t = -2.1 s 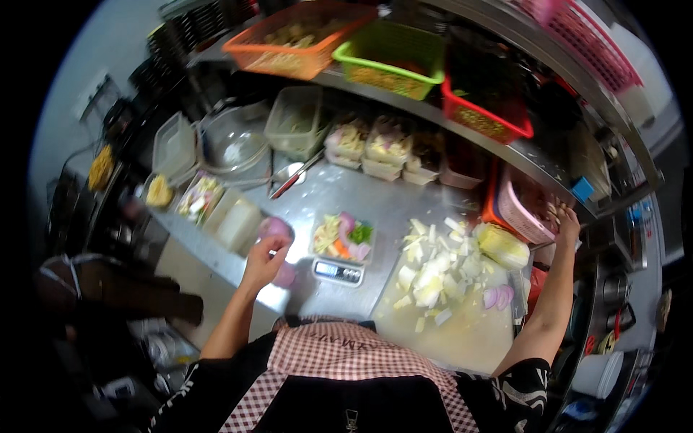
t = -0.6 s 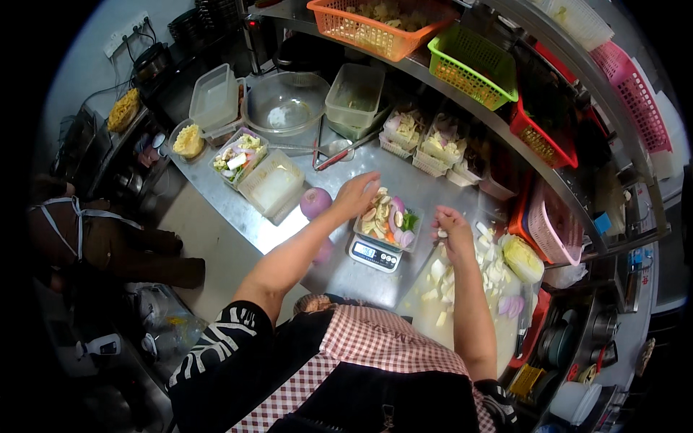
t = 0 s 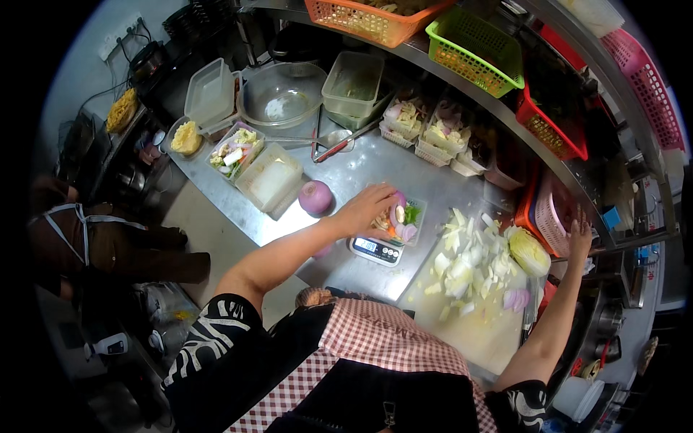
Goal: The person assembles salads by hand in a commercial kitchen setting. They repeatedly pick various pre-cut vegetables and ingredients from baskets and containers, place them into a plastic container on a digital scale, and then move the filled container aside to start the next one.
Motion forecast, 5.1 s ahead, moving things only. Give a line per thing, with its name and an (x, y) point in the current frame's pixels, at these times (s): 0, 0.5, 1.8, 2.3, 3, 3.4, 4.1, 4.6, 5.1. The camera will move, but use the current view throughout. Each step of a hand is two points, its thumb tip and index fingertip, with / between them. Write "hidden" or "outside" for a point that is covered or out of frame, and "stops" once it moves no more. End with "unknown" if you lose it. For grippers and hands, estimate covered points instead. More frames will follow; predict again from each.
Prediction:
clear plastic salad container: (396, 219) (386, 218) (406, 99) (405, 108) (397, 112) (409, 109) stops
clear plastic salad container: (269, 176) (269, 176) (269, 176) (269, 176) (269, 176) (269, 176) (275, 162) (386, 213) (388, 211)
left hand: (387, 237)/(398, 197) (384, 241)/(402, 198) (421, 113)/(416, 87) (429, 107)/(427, 96) (419, 108)/(421, 91) (397, 226)/(402, 203) (283, 175)/(283, 168) (395, 251)/(411, 232) (448, 287)/(472, 248)
right hand: (578, 218)/(586, 212) (391, 242)/(408, 207) (448, 272)/(453, 257) (464, 278)/(464, 270) (466, 285)/(465, 277) (470, 296)/(468, 289) (459, 319)/(458, 311) (475, 311)/(478, 302) (455, 295)/(475, 255)

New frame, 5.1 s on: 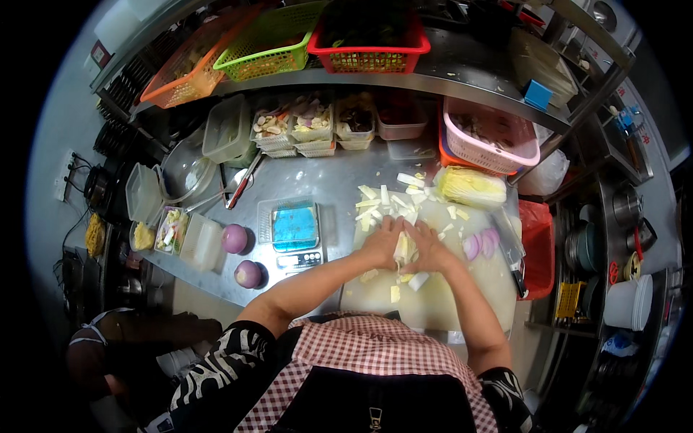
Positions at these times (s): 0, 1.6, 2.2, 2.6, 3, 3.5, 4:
handful of chopped cabbage: (404, 247) (290, 224) stops
handful of green vegetable pieces: hidden hidden hidden hidden (389, 32) (306, 58) (281, 222)
left hand: (395, 266)/(401, 216) (247, 236)/(249, 226) (254, 233)/(256, 226) (252, 223)/(253, 215) (250, 232)/(251, 224) (247, 236)/(250, 229) (236, 234)/(235, 225)
right hand: (406, 270)/(410, 220) (414, 308)/(442, 280) (410, 224)/(410, 214) (359, 38)/(369, 28) (378, 40)/(378, 30) (329, 57)/(310, 51) (305, 189)/(304, 183)

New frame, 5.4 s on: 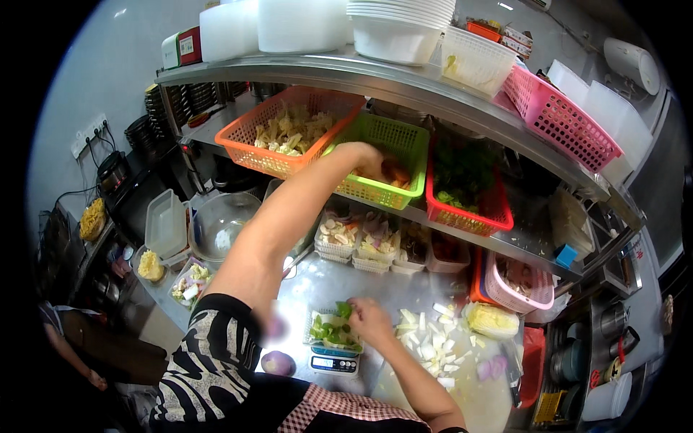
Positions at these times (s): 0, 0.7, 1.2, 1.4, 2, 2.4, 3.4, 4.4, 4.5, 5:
handful of green vegetable pieces: (339, 322) (331, 340) (331, 340) (331, 340) (331, 340) (331, 340) (331, 340) hidden hidden hidden
handful of carrot slices: (388, 171) (368, 173) (345, 327) stops
handful of pale yellow vegetable strips: hidden hidden hidden hidden (299, 143) (281, 125) (318, 328) (324, 327) (324, 317) (328, 326)
left hand: (386, 194)/(389, 177) (377, 183)/(377, 176) (308, 209)/(314, 198) (285, 134)/(279, 124) (293, 167)/(292, 152) (295, 133)/(291, 115) (301, 291)/(307, 275) (314, 329)/(319, 313) (317, 328)/(321, 310) (325, 312)/(327, 301)
right hand: (354, 313)/(350, 303) (446, 236)/(452, 211) (417, 359)/(417, 351) (430, 369)/(429, 362) (419, 374)/(418, 368) (421, 375)/(419, 369) (413, 384)/(412, 377) (341, 336)/(338, 319) (342, 334)/(339, 316) (377, 346)/(376, 336)

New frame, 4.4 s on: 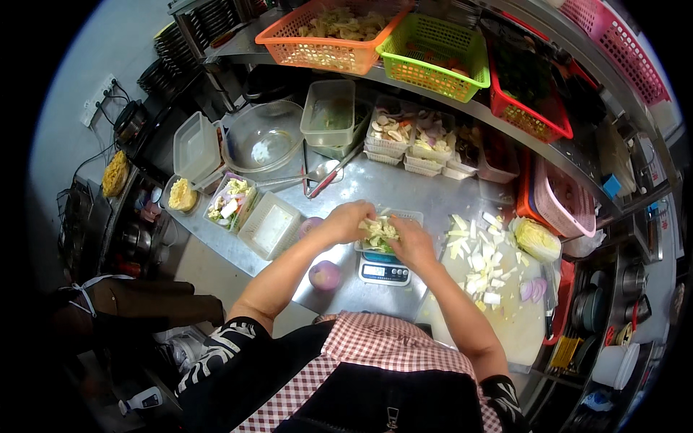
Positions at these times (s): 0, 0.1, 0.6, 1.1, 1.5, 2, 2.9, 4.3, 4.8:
red onion slices: (530, 290) (530, 290) (530, 290) (530, 290) (531, 289) (527, 290) (394, 241) stops
left hand: (366, 233)/(371, 215) (370, 231)/(374, 211) (378, 215)/(379, 203) (386, 246)/(399, 220) (393, 238)/(402, 212) (336, 233)/(337, 221) (330, 241)/(331, 230) (336, 237)/(335, 231) (390, 236)/(399, 222)
right hand: (395, 240)/(393, 221) (396, 238)/(393, 217) (431, 251)/(430, 241) (417, 258)/(415, 245) (527, 286)/(538, 278) (516, 293)/(525, 285) (420, 236)/(421, 225) (542, 198)/(541, 196) (571, 197)/(570, 194)

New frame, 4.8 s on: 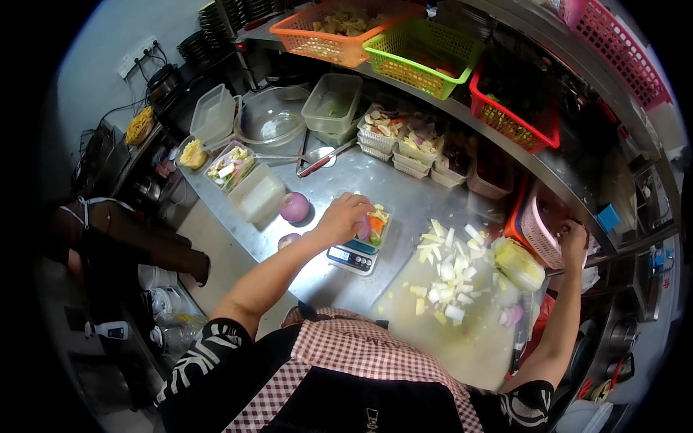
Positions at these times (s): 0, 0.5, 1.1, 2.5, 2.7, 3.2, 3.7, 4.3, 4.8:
clear plastic salad container: (363, 225) (363, 225) (363, 225) (368, 223) (365, 219) (361, 221) (365, 223) (352, 166) (354, 166)
red onion slices: (362, 226) (365, 226) (355, 210) hidden hidden hidden (359, 227) (358, 166) (361, 167)
handful of sliced mushrooms: (564, 228) (566, 231) (381, 219) (380, 221) (380, 221) hidden hidden hidden hidden
left hand: (359, 222)/(370, 211) (361, 225)/(374, 218) (353, 212)/(359, 204) (374, 215)/(381, 198) (363, 228)/(380, 211) (359, 224)/(373, 200) (346, 199)/(352, 202) (333, 171)/(332, 175) (263, 214)/(263, 209)
right hand: (566, 230)/(566, 227) (567, 238)/(564, 228) (381, 220)/(384, 209) (465, 294)/(473, 280) (385, 254)/(390, 238) (388, 221)/(388, 216) (390, 251)/(390, 249) (376, 234)/(389, 218) (413, 294)/(415, 286)

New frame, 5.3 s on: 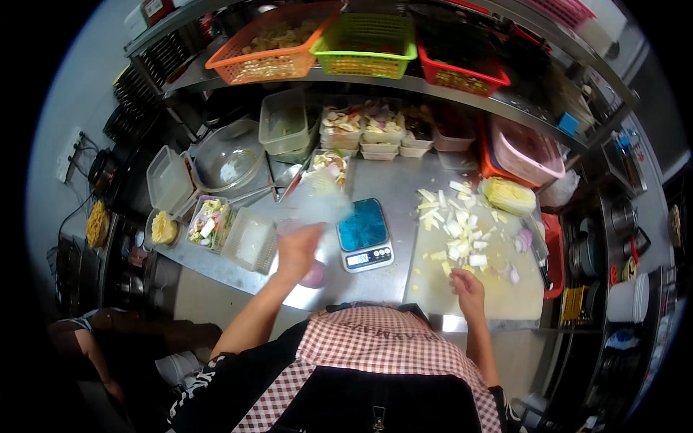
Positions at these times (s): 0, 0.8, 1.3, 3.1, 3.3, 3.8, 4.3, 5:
clear plastic salad container: (317, 208) (369, 223) (399, 226) (356, 224) stops
pile of chopped cabbage: (458, 224) (458, 224) (458, 224) (450, 226) (450, 230) (460, 249) (450, 246) (450, 249)
left hand: (313, 236)/(319, 227) (341, 219)/(335, 214) (404, 200)/(390, 180) (449, 205)/(441, 181) (451, 202)/(448, 180) (451, 242)/(464, 224) (434, 213)/(424, 189) (449, 256)/(445, 228)
right hand: (456, 279)/(454, 272) (391, 240)/(389, 233) (448, 188)/(453, 177) (454, 190)/(461, 178) (454, 201)/(460, 186) (466, 240)/(461, 214) (458, 205)/(461, 197) (447, 263)/(451, 223)

